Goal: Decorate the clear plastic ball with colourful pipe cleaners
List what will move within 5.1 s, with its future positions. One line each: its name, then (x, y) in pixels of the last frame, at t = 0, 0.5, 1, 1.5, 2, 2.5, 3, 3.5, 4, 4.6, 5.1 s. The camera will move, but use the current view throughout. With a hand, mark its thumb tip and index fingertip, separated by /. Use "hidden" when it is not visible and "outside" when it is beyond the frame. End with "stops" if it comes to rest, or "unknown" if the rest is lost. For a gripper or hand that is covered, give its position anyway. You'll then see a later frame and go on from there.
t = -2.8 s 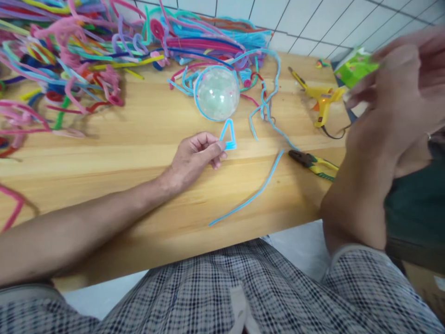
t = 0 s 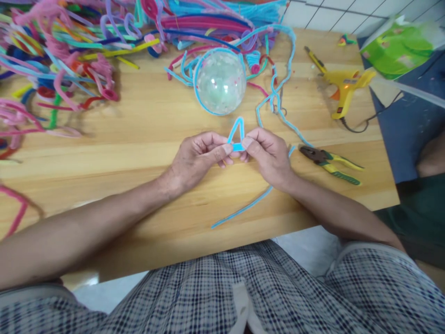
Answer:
small blue pipe cleaner triangle: (237, 136) (238, 137) (237, 140) (235, 142) (235, 143) (239, 140) (236, 141) (239, 138) (233, 147) (227, 157) (229, 155)
left hand: (243, 148)/(232, 154) (243, 148)/(233, 152) (244, 155)/(231, 160) (244, 159)/(229, 163) (244, 163)/(231, 160) (244, 161)/(232, 155) (243, 154)/(229, 156) (242, 155)/(232, 156) (243, 151)/(230, 154) (236, 140)/(226, 150) (232, 129)/(225, 146)
right hand: (240, 140)/(242, 150) (239, 144)/(243, 149) (237, 152)/(242, 155) (238, 150)/(240, 156) (233, 153)/(242, 158) (239, 146)/(244, 153) (235, 148)/(244, 153) (238, 143)/(247, 150) (231, 155)/(243, 160) (231, 161)/(240, 165) (228, 159)/(240, 161)

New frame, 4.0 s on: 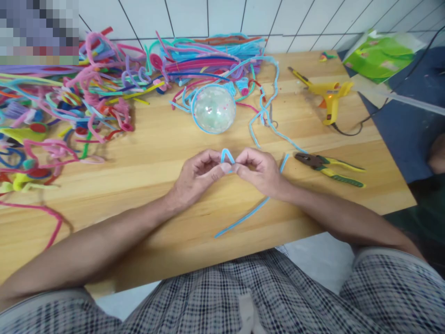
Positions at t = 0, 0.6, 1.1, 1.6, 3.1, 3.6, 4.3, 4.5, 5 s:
small blue pipe cleaner triangle: (227, 161) (223, 170) (224, 167) (230, 164) (229, 163) (223, 154) (222, 152) (222, 154) (236, 148)
left hand: (234, 164)/(226, 167) (227, 155)/(222, 164) (222, 146)/(221, 160) (232, 165)/(222, 167) (231, 160)/(226, 163) (233, 161)/(221, 168) (232, 163)/(222, 165) (232, 164)/(223, 166) (218, 162)/(217, 160)
right hand: (226, 168)/(239, 171) (228, 173)/(236, 176) (225, 171)/(237, 172) (232, 167)/(241, 169) (227, 167)/(239, 169) (232, 155)/(245, 158) (270, 149)/(273, 161) (236, 151)/(249, 148) (232, 151)/(248, 155)

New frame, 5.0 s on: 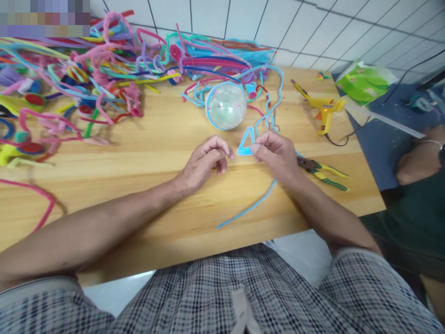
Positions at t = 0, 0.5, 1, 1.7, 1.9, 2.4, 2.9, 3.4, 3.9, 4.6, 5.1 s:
small blue pipe cleaner triangle: (247, 144) (246, 148) (238, 155) (240, 164) (242, 169) (238, 155) (237, 158) (242, 154) stops
left hand: (229, 156)/(227, 154) (236, 146)/(227, 153) (241, 163)/(231, 168) (246, 168)/(240, 171) (249, 175)/(245, 178) (245, 161)/(236, 168) (243, 166)/(234, 172) (241, 160)/(235, 166) stops
right hand: (243, 146)/(256, 152) (245, 149)/(254, 155) (240, 161)/(245, 165) (252, 150)/(250, 165) (260, 151)/(248, 173) (250, 156)/(246, 166) (240, 163)/(246, 169) stops

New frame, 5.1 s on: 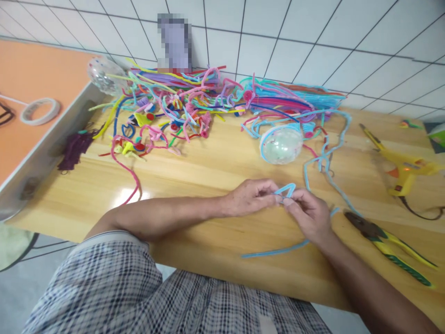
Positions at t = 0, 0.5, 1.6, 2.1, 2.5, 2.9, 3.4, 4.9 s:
small blue pipe cleaner triangle: (286, 192) (284, 192) (281, 187) (280, 185) (280, 188) (279, 191) (281, 188) (278, 182)
left hand: (284, 201)/(277, 201) (286, 204)/(275, 201) (291, 203)/(276, 195) (289, 202)/(277, 193) (291, 207)/(275, 196) (286, 206)/(273, 199) (288, 203)/(276, 197) (287, 197)/(274, 191)
right hand: (283, 199)/(285, 206) (283, 198)/(285, 206) (286, 193)/(284, 195) (281, 200)/(281, 198) (284, 199)/(280, 203) (287, 207)/(285, 212) (294, 205)/(296, 213) (288, 194)/(284, 193)

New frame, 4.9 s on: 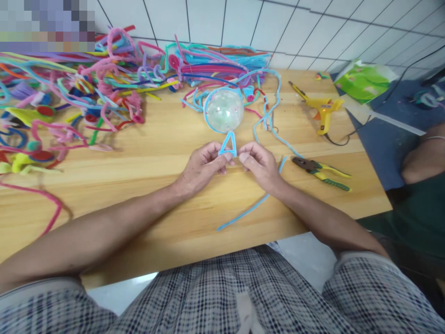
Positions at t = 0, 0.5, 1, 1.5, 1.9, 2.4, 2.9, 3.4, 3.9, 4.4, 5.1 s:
small blue pipe cleaner triangle: (229, 147) (229, 146) (231, 149) (237, 152) (238, 152) (237, 152) (230, 149) (230, 150) (231, 151) (232, 151) (229, 146)
long wavy blue pipe cleaner: (273, 110) (273, 110) (273, 110) (273, 110) (273, 110) (273, 110) (273, 110) (273, 110) (272, 112) (310, 94) (293, 107)
right hand: (238, 154)/(239, 157) (240, 158)/(243, 163) (237, 157)/(241, 153) (238, 156)/(243, 160) (238, 155)/(242, 160) (237, 156)/(242, 162) (236, 174)/(237, 176) (234, 196)/(238, 203) (278, 137)/(282, 140) (298, 97)/(300, 106) (260, 134)/(262, 131)

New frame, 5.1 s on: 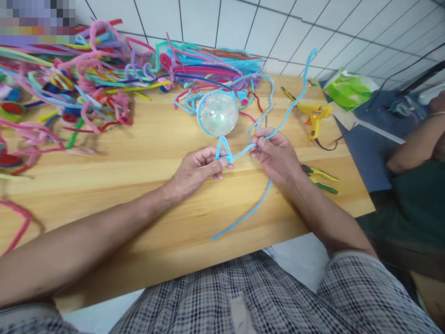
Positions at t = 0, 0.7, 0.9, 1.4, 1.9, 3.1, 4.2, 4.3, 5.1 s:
small blue pipe cleaner triangle: (224, 151) (221, 154) (219, 156) (216, 154) (212, 150) (208, 152) (207, 147) stops
long wavy blue pipe cleaner: (288, 114) (285, 118) (284, 119) (277, 137) (304, 148) (267, 137) (282, 135) (282, 135) (286, 126)
left hand: (235, 165)/(228, 160) (238, 169)/(227, 167) (236, 166)/(226, 169) (230, 166)/(223, 168) (223, 165)/(218, 165) (218, 161)/(211, 167) (219, 160)/(211, 160) stops
right hand: (255, 140)/(256, 136) (252, 143)/(253, 139) (252, 145)/(252, 139) (245, 155)/(243, 147) (233, 163)/(233, 162) (247, 145)/(246, 154) (266, 134)/(257, 139) (266, 132)/(259, 141) (281, 125)/(273, 126)

